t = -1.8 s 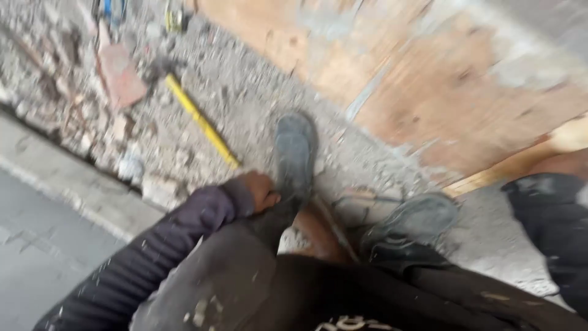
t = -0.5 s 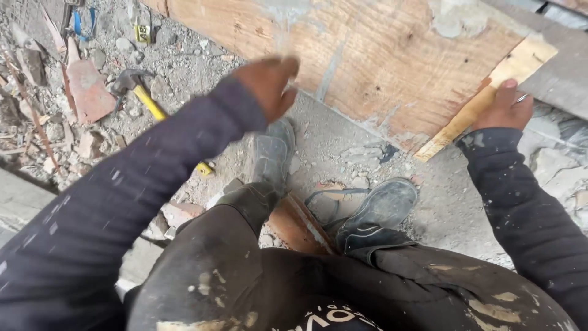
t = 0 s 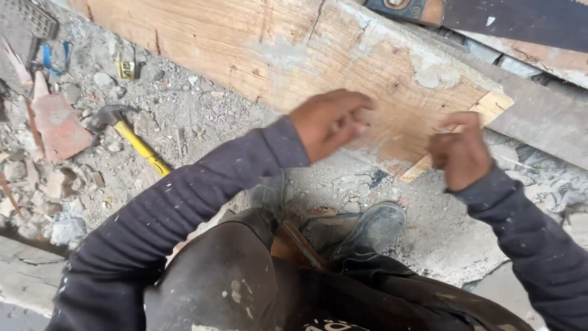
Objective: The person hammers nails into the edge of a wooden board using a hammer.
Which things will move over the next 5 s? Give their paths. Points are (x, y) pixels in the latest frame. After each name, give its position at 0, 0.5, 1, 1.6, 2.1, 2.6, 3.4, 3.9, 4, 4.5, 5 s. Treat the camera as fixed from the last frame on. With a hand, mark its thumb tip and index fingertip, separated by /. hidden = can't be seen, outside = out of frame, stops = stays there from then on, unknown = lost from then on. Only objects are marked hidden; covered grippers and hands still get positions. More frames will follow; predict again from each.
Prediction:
yellow-handled claw hammer: (134, 140) (134, 140) (134, 140) (157, 144) (128, 116) (260, 21) (179, 62) (166, 75) (170, 67) (142, 84) (165, 95)
long plywood board with end cleats: (294, 60) (294, 60) (294, 60) (294, 60) (294, 60) (294, 60) (258, 28) (256, 22) (253, 10) (246, 26) (261, 40)
small steel nail: (426, 120) (330, 88) (303, 86) outside outside outside outside outside outside outside outside
left hand: (359, 130)/(370, 109) (331, 85)/(331, 88) (290, 85)/(294, 95) (168, 137)/(147, 142) (130, 106)/(122, 114) (265, 42)/(253, 36) (172, 40)/(177, 45) (151, 50)/(158, 47) (147, 35)/(163, 36) (130, 43)/(141, 58) (152, 58)/(158, 71)
right hand: (446, 145)/(439, 154) (339, 97)/(336, 77) (308, 89)/(303, 81) (343, 4)/outside outside outside (357, 0)/outside outside outside outside outside

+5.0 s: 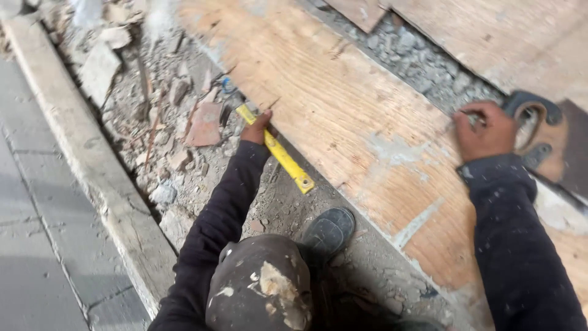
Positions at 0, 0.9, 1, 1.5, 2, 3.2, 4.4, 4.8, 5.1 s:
yellow-handled claw hammer: (266, 140) (251, 122) (253, 115) (362, 99) (383, 131) (387, 121) (283, 141) (274, 131) (275, 125)
long plywood board with end cleats: (354, 124) (360, 133) (363, 131) (374, 129) (378, 130) (378, 130) (367, 134) (366, 130) (358, 130)
small steel nail: (458, 114) (447, 107) (446, 107) (421, 114) hidden (427, 116) hidden hidden hidden
left hand: (267, 111)/(267, 120) (242, 101)/(243, 109) (242, 94)/(239, 97) (342, 117)/(336, 104) (360, 145)/(361, 135) (368, 137)/(367, 128) (274, 119)/(275, 128) (262, 107)/(271, 108) (265, 97)/(274, 94)
right hand: (458, 115)/(461, 114) (445, 111)/(450, 113) (448, 110)/(452, 113) (423, 116)/(428, 120) (423, 122)/(427, 123) (427, 119)/(432, 121) (462, 139)/(495, 151) (503, 140)/(516, 151) (533, 144)/(536, 141)

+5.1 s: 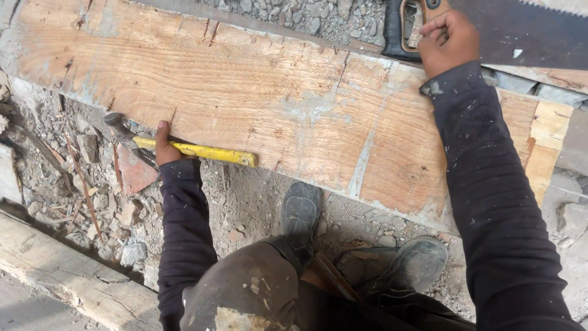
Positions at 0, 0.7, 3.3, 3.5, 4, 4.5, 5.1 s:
yellow-handled claw hammer: (179, 148) (176, 154) (252, 76) (301, 88) (229, 54) (257, 61) (272, 27)
long plywood board with end cleats: (276, 106) (272, 116) hidden (302, 125) (306, 116) (311, 113) (282, 102)
left hand: (162, 122)/(172, 114) (163, 129)/(174, 123) (272, 97)/(262, 98) (303, 96)/(290, 94) (262, 90)/(246, 88) (277, 82)/(256, 73) (274, 56)/(259, 53)
right hand: (428, 41)/(429, 37) (446, 41)/(433, 35) unknown

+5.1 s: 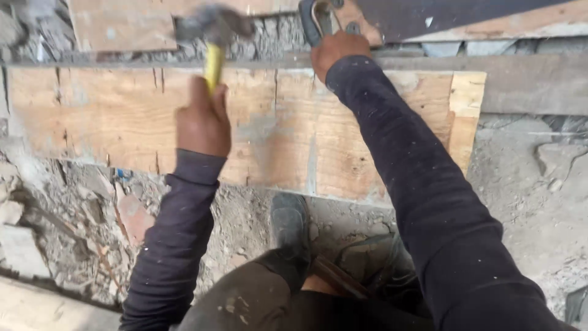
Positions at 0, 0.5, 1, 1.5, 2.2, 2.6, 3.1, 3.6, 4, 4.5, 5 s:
yellow-handled claw hammer: (213, 74) (180, 108) (240, 126) (259, 144) (275, 140) (238, 132) (218, 180) (210, 178) (207, 176) (179, 185) (180, 176)
long plywood board with end cleats: (253, 129) (265, 135) (253, 123) (253, 123) (253, 123) (253, 123) (266, 124) (255, 124) (260, 123) (254, 134) (247, 129)
small steel nail: hidden hidden hidden (295, 136) (297, 150) (331, 86) (367, 41) (360, 40) (362, 36) (369, 24) (313, 69)
left hand: (223, 97)/(210, 99) (217, 117)/(205, 119) (255, 130)/(246, 132) (277, 150)/(277, 151) (284, 150)/(281, 152) (244, 137)/(245, 146) (205, 169)/(208, 172) (198, 168)/(205, 169) (195, 168)/(210, 163) (164, 173)/(172, 169) (165, 164)/(173, 164)
right hand: (317, 50)/(332, 59) (312, 54)/(328, 67) (343, 58)/(344, 44) (292, 148)/(294, 131) (294, 158)/(293, 152) (331, 90)/(327, 86) (366, 45)/(367, 37) (357, 41)/(360, 35) (359, 40)/(362, 33) (367, 29)/(371, 23) (311, 70)/(315, 64)

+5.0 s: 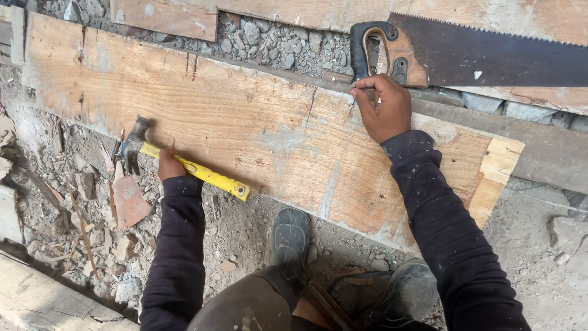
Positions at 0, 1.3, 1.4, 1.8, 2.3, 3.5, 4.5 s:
yellow-handled claw hammer: (180, 164) (194, 174) (194, 176) (237, 142) (299, 148) (215, 150) (284, 145)
long plywood board with end cleats: (266, 133) (274, 140) (274, 134) (273, 115) (273, 115) (273, 115) (366, 158)
small steel nail: (354, 91) (340, 97) (339, 100) (338, 97) hidden (460, 112) (460, 112)
left hand: (169, 148)/(177, 150) (183, 159)/(191, 160) (190, 162)/(195, 162) (246, 147)/(238, 141) (299, 155)/(290, 147) (223, 159)/(219, 168) (289, 160)/(273, 161)
right hand: (354, 91)/(359, 87) (346, 104)/(351, 103) (344, 106)/(350, 105) (347, 104)/(349, 104) (349, 108)/(349, 104) (473, 128)/(484, 142) (562, 221)/(543, 232)

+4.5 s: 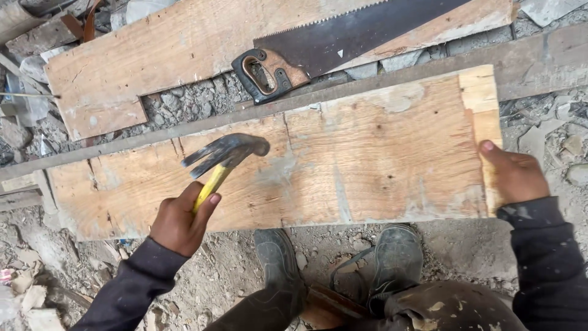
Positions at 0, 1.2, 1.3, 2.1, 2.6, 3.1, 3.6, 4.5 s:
yellow-handled claw hammer: (210, 186) (290, 175) (289, 176) (274, 169) (286, 147) (294, 148) (291, 147) (212, 190)
long plywood board with end cleats: (280, 167) (305, 161) (307, 162) (314, 159) (300, 163) (291, 167) (284, 172) (291, 163)
left hand: (216, 196)/(207, 202) (287, 157)/(297, 172) (285, 157)/(296, 173) (292, 180)/(288, 176) (297, 161)/(284, 155) (295, 154)/(288, 161) (298, 155)/(290, 158) (260, 189)/(262, 185)
right hand: (484, 146)/(481, 161) (486, 136)/(486, 128) (486, 136)/(487, 128) (497, 130)/(487, 128) (500, 129)/(498, 149) (493, 139)/(506, 163) (490, 135)/(498, 155) (499, 136)/(498, 159)

